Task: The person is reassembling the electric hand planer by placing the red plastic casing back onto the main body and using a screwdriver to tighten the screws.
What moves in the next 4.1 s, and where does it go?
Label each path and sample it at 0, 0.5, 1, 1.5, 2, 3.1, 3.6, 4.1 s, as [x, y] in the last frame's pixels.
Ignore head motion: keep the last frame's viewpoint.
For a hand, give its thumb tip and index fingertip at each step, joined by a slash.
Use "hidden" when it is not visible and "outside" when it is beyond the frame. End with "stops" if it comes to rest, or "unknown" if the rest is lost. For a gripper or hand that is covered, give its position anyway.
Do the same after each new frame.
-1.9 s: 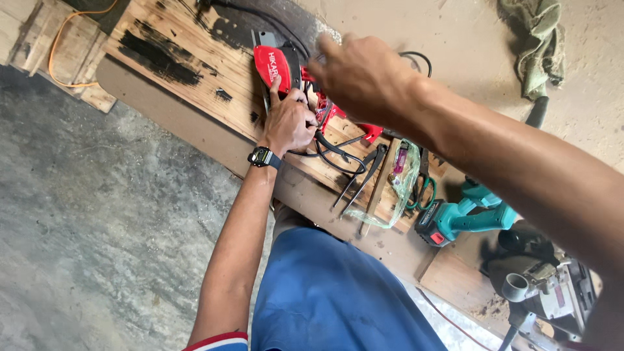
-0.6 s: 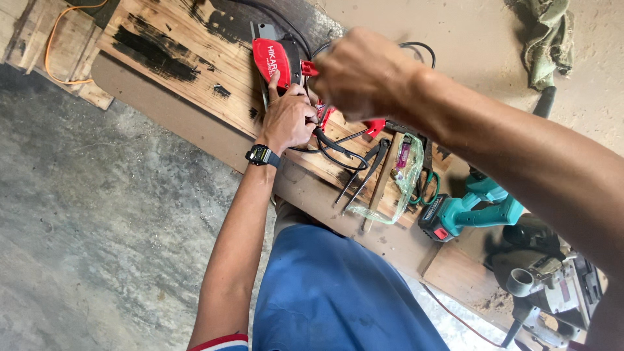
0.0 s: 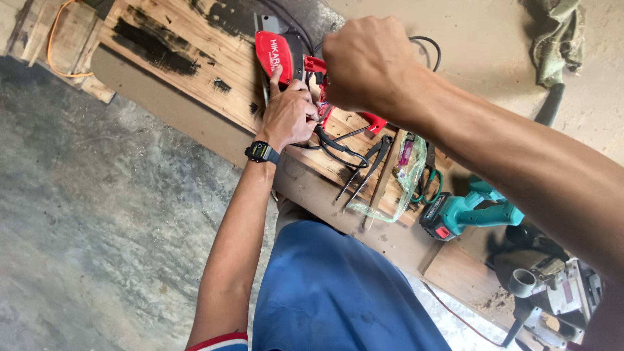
purple-handled screwdriver: hidden hidden hidden hidden [420, 111] [404, 110] stops
black power cord: [349, 153] [349, 153] [349, 153] [349, 153] [349, 153] [328, 139] [331, 135] [328, 153]
left hand: [311, 122]/[316, 120] [311, 121]/[313, 118] [314, 121]/[314, 118] [308, 122]/[316, 119] [302, 131]/[312, 117] [303, 122]/[306, 117] [297, 128]/[305, 129] [269, 121]/[288, 122]
right hand: [365, 66]/[357, 79] [344, 74]/[341, 57] [361, 76]/[358, 95] [379, 66]/[398, 62] [418, 133]/[428, 129] [313, 144]/[314, 118] [311, 136]/[328, 116] [310, 129]/[313, 127]

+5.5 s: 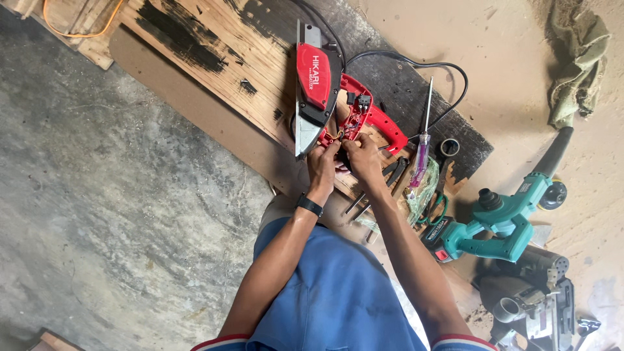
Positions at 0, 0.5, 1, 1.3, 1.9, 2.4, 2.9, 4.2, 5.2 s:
black power cord: [346, 164] [350, 163] [346, 158] [344, 158] [344, 157] [348, 174] [344, 169] [348, 181] [349, 177]
left hand: [338, 142]/[341, 152] [338, 145]/[343, 154] [336, 141]/[340, 152] [337, 144]/[339, 153] [336, 145]/[337, 153] [339, 138]/[341, 144] [335, 135]/[336, 139] [333, 138]/[335, 146] [332, 172]/[336, 177]
right hand: [339, 142]/[342, 141] [354, 137]/[348, 137] [340, 160]/[344, 164] [345, 158]/[337, 166] [342, 159]/[335, 167] [350, 186]/[345, 191] [348, 178]/[340, 178] [333, 140]/[336, 144] [346, 136]/[345, 138]

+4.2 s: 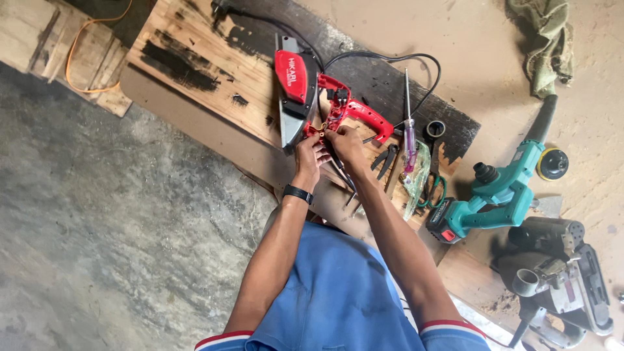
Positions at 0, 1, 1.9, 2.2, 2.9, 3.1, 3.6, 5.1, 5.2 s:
purple-handled screwdriver: [409, 121] [409, 121] [407, 123] [408, 121] [398, 182] [400, 186] [401, 188] [399, 150] [406, 149]
left hand: [320, 130]/[323, 138] [322, 159]/[326, 164] [232, 103]/[229, 88] [193, 93]/[194, 92] [311, 148]/[313, 150] [308, 151]/[311, 155] [308, 147]/[310, 152] [300, 129]/[303, 125] [298, 127]/[300, 125]
right hand: [320, 132]/[324, 137] [329, 124]/[329, 128] [395, 155]/[420, 145] [403, 142]/[416, 140] [443, 199]/[439, 187] [443, 205]/[442, 193] [438, 208]/[442, 202] [449, 167]/[446, 161] [457, 169]/[454, 161]

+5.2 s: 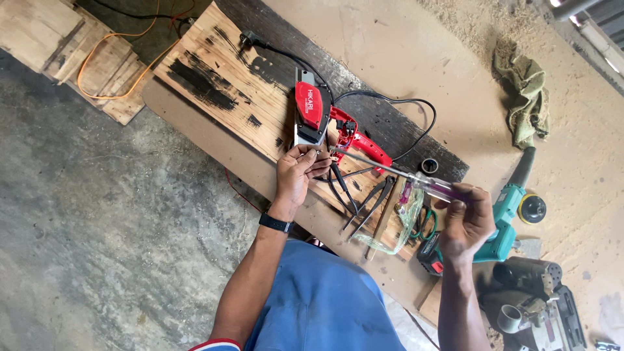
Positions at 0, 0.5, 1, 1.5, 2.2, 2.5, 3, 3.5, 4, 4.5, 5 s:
purple-handled screwdriver: [412, 177] [409, 180] [405, 179] [399, 193] [387, 169] [373, 155] [362, 119] [349, 104] [350, 110] [350, 124] [361, 131]
left hand: [314, 150]/[316, 148] [324, 153]/[326, 151] [320, 154]/[323, 151] [325, 164]/[328, 166] [340, 162]/[341, 161] [338, 161]/[343, 159] [331, 160]/[338, 158] [328, 167]/[329, 152] [330, 165]/[332, 158] [325, 166]/[330, 153] [328, 171]/[331, 163]
right hand: [458, 198]/[455, 191] [451, 195]/[449, 189] [449, 194]/[447, 191] [439, 206]/[440, 210] [417, 177]/[416, 176] [412, 154]/[398, 153] [386, 100]/[380, 100] [364, 77]/[355, 77] [364, 89]/[355, 88] [365, 106]/[355, 107] [381, 120]/[376, 116]

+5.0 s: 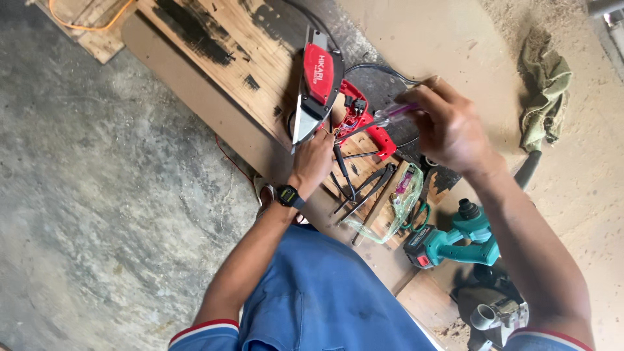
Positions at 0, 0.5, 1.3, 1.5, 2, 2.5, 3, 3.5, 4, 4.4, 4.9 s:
purple-handled screwdriver: [378, 119] [395, 122] [401, 129] [402, 130] [406, 127] [407, 128] [389, 130] [394, 126] [411, 191] [396, 188] [399, 187]
left hand: [329, 152]/[333, 144] [326, 145]/[330, 143] [319, 151]/[329, 139] [326, 149]/[334, 141] [327, 148]/[334, 139] [329, 144]/[334, 142] [328, 149]/[331, 143] [325, 147]/[328, 142] [333, 152]/[331, 147] [342, 144]/[332, 137] [328, 146]/[325, 144]
right hand: [403, 110]/[398, 105] [434, 110]/[429, 99] [442, 121]/[437, 109] [442, 121]/[438, 110] [448, 117]/[443, 105] [447, 119]/[443, 107] [410, 122]/[414, 113] [403, 120]/[412, 108] [417, 215]/[423, 214] [383, 207]/[405, 204] [383, 211]/[403, 201]

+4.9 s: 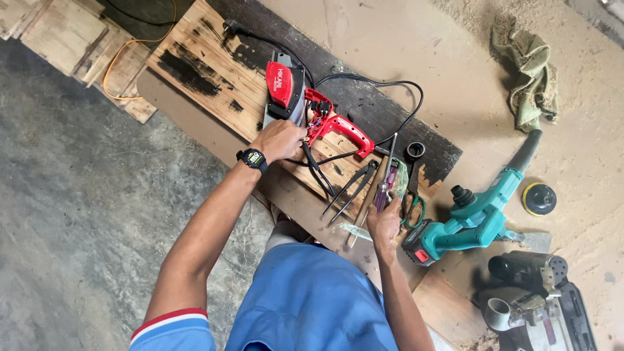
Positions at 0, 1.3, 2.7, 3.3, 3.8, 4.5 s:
left hand: [296, 144]/[295, 143] [296, 146]/[298, 136] [303, 140]/[304, 138] [299, 137]/[299, 133] [273, 135]/[268, 132] [280, 134]/[277, 127]
right hand: [371, 207]/[391, 195] [298, 153]/[304, 137] [308, 142]/[308, 131] [305, 141]/[304, 131] [307, 136]/[300, 138] [304, 140]/[301, 139]

